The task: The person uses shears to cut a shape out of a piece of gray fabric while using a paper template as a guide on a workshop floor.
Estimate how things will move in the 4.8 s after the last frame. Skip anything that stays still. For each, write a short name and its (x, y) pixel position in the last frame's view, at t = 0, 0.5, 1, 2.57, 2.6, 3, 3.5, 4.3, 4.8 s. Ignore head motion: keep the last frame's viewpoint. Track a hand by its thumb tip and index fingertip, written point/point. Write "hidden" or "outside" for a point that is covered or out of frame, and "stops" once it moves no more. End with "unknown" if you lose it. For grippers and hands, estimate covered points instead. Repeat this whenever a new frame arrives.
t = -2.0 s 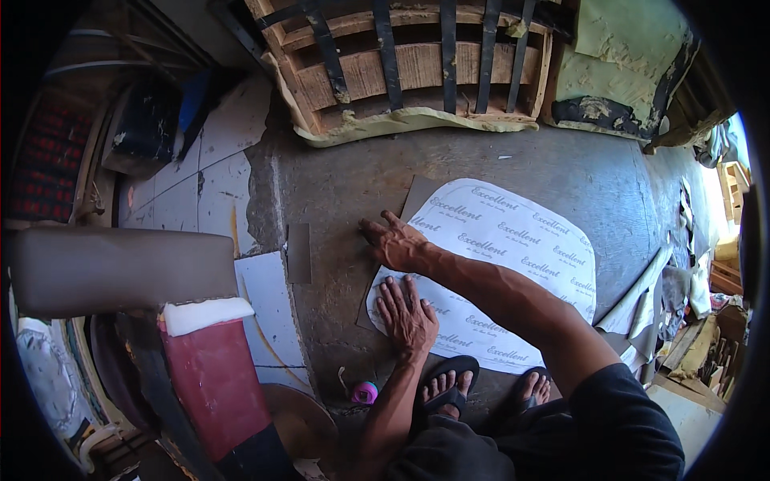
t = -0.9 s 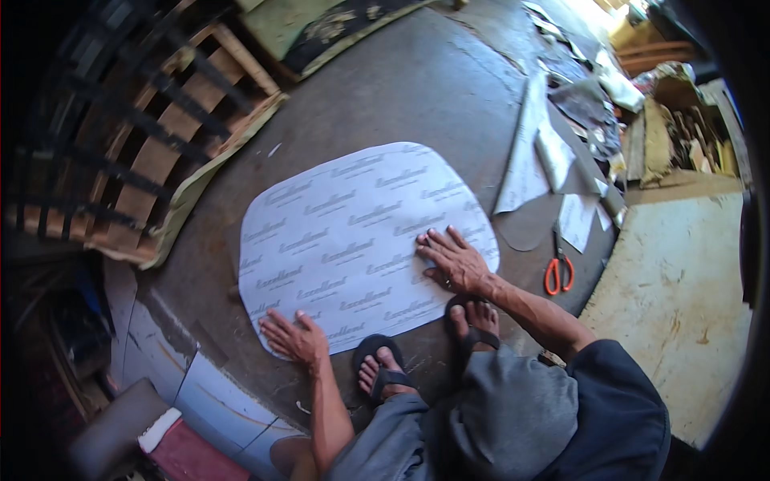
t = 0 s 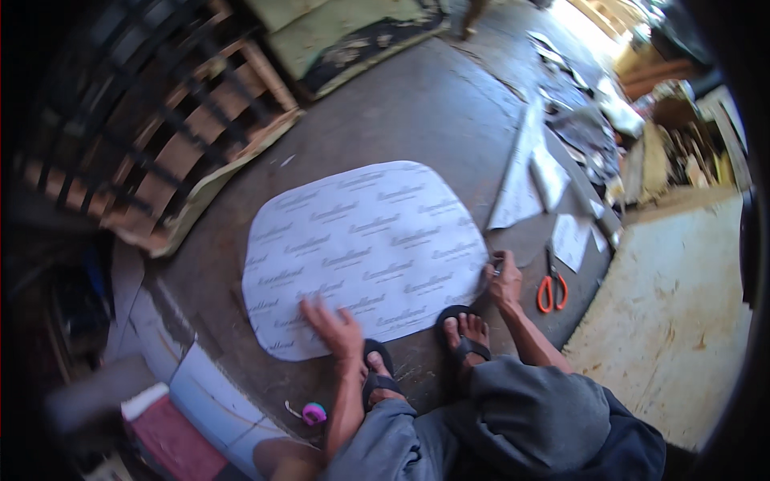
rounded gray fabric panel with white printed backing: (361, 255) (356, 257) (359, 257) (351, 250) (349, 250) (356, 283) (355, 276) (348, 282) (350, 281)
pen: (497, 267) (492, 256) (492, 247) (249, 296) (248, 294) (247, 291) (256, 298) (260, 303) (270, 304)
left hand: (335, 306)/(315, 291) (376, 305)/(368, 291) (379, 307)/(378, 295) (280, 331)/(277, 329) (280, 331)/(278, 331) (279, 332)/(275, 331) (277, 336)/(274, 337) (277, 347)/(273, 346) (274, 348)/(272, 346)
right hand: (487, 262)/(497, 249) (489, 254)/(496, 243) (490, 247)/(493, 238) (267, 311)/(253, 302) (268, 310)/(254, 302) (264, 297)/(251, 298) (262, 297)/(249, 298) (262, 302)/(254, 305) (273, 303)/(262, 305)

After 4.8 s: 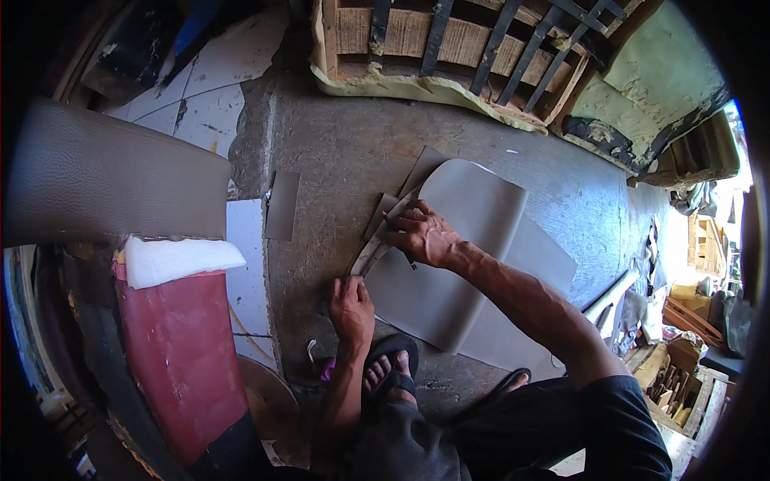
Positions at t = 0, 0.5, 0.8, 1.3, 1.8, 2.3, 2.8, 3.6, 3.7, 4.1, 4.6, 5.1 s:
rounded gray fabric panel with white printed backing: (448, 274) (448, 274) (443, 275) (443, 277) (456, 237) stops
pen: (399, 242) (399, 247) (387, 251) (389, 251) (393, 256) (397, 259) (401, 256) (384, 250) (382, 248) (377, 242) stops
left hand: (360, 281)/(359, 277) (359, 282)/(353, 280) (353, 286)/(348, 285) (362, 276)/(352, 269) (370, 258)/(363, 249) (371, 260)/(367, 254) (374, 262)/(368, 260) (366, 265)/(361, 259) stops
right hand: (404, 244)/(388, 234) (397, 237)/(384, 231) (380, 237)/(375, 236) (382, 234)/(373, 231) (392, 248)/(376, 237) (392, 245)/(378, 235) (397, 243)/(382, 231) (374, 239)/(368, 226) (360, 243)/(359, 231) (364, 255)/(375, 245) (366, 250)/(374, 244) (366, 244)/(364, 238)

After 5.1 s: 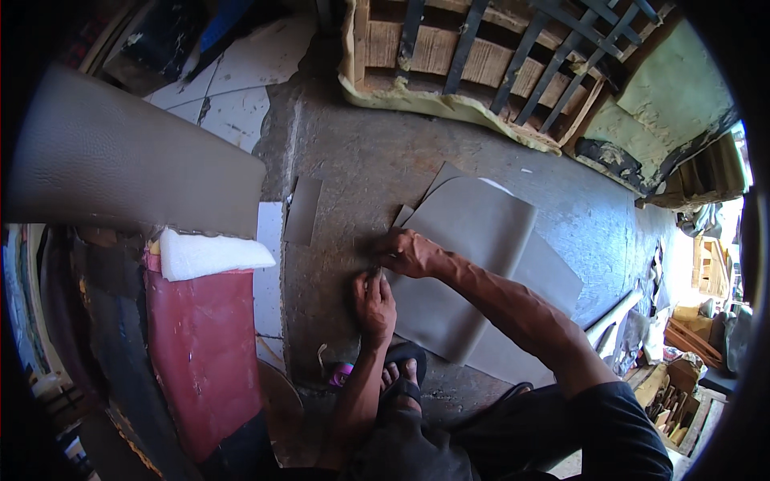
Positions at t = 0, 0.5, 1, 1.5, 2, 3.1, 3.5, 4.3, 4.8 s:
rounded gray fabric panel with white printed backing: (469, 253) (466, 262) (495, 290) (497, 289) (486, 283) (488, 277) (486, 276) (485, 275) (487, 280)
pen: (390, 253) (492, 325) (552, 366) (550, 350) (544, 356) (549, 359) (549, 358) (546, 343) (538, 360)
left hand: (382, 275)/(380, 268) (488, 323)/(491, 318) (400, 296)/(402, 276) (381, 270)/(374, 250) (356, 241)/(348, 233) (375, 226)/(371, 225) (375, 236)/(369, 231) (350, 232)/(346, 227) (352, 234)/(340, 231)
right hand: (383, 253)/(381, 248) (492, 301)/(495, 290) (550, 355)/(556, 354) (549, 344)/(560, 339) (542, 350)/(555, 344) (546, 352)/(556, 347) (547, 351)/(557, 346) (548, 336)/(551, 339) (541, 358)/(546, 356)

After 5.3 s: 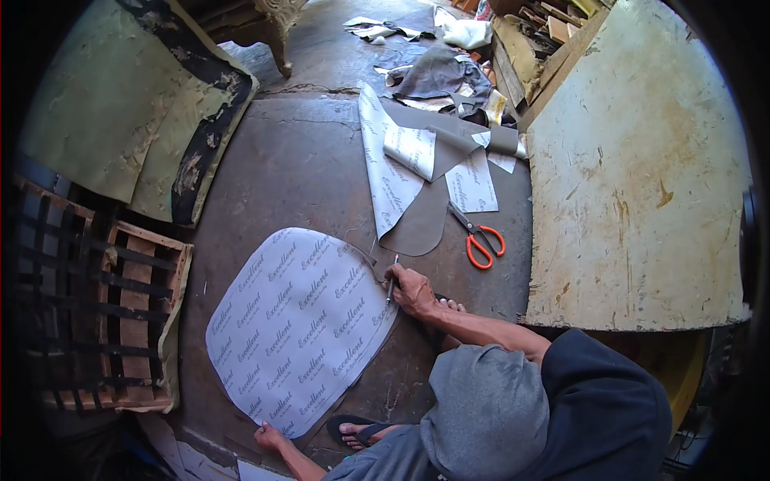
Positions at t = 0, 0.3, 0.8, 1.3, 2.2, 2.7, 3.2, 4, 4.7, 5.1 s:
rounded gray fabric panel with white printed backing: (298, 327) (298, 327) (301, 328) (306, 322) (305, 327) (299, 331) (295, 335) (302, 330) (325, 341) (325, 341)
pen: (392, 280) (392, 274) (395, 275) (403, 266) (400, 264) (401, 263) (400, 263) (400, 258) (366, 242) (329, 226)
left hand: (261, 418)/(263, 424) (259, 419)/(264, 421) (262, 421)/(264, 423) (263, 423)/(261, 425) (272, 422)/(269, 425) (281, 421)/(277, 429) (277, 418)/(276, 422) (283, 420)/(281, 425) (255, 403)/(247, 406) (235, 381)/(234, 380)
right hand: (390, 279)/(391, 272) (394, 274)/(392, 265) (391, 272)/(393, 266) (397, 271)/(394, 260) (402, 266)/(398, 253) (403, 263)/(398, 251) (399, 259)/(397, 252) (394, 263)/(398, 248) (368, 236)/(362, 229) (328, 230)/(332, 227)

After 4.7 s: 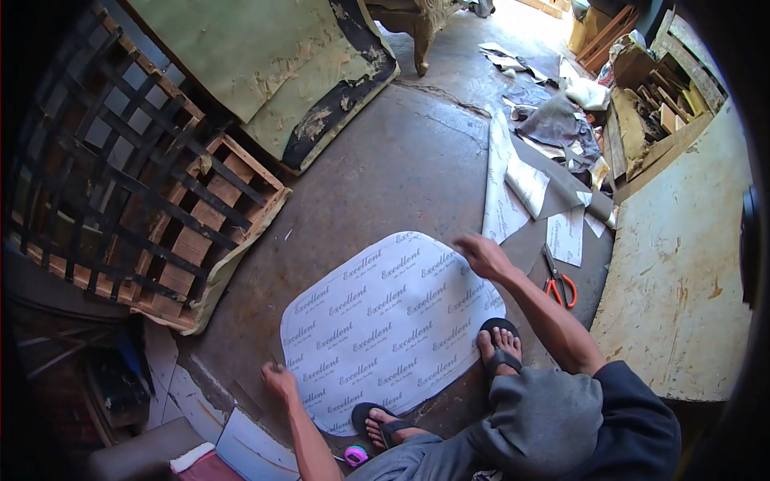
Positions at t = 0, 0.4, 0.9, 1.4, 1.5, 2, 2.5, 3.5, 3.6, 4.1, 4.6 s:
rounded gray fabric panel with white printed backing: (389, 331) (389, 331) (389, 331) (396, 328) (394, 329) (393, 327) (394, 344) (391, 336) (392, 336) (392, 334) (401, 344)
pen: (463, 251) (431, 225) hidden hidden hidden hidden hidden hidden hidden hidden hidden
left hand: (279, 362)/(269, 362) (271, 333)/(270, 332) (284, 319)/(270, 314) (309, 316)/(292, 305) (302, 313)/(287, 304) (310, 322)/(291, 310) (303, 353)/(304, 347) (292, 342)/(289, 338) (292, 342)/(288, 336) (289, 341)/(286, 337) (322, 384)/(322, 373)
right hand: (468, 247)/(463, 239) (430, 228)/(433, 227) (416, 228)/(416, 216) (406, 246)/(402, 233) (410, 243)/(406, 232) (415, 245)/(413, 241) (451, 270)/(449, 268) (421, 245)/(421, 240) (420, 245)/(421, 239) (416, 243)/(417, 237) (443, 277)/(446, 270)

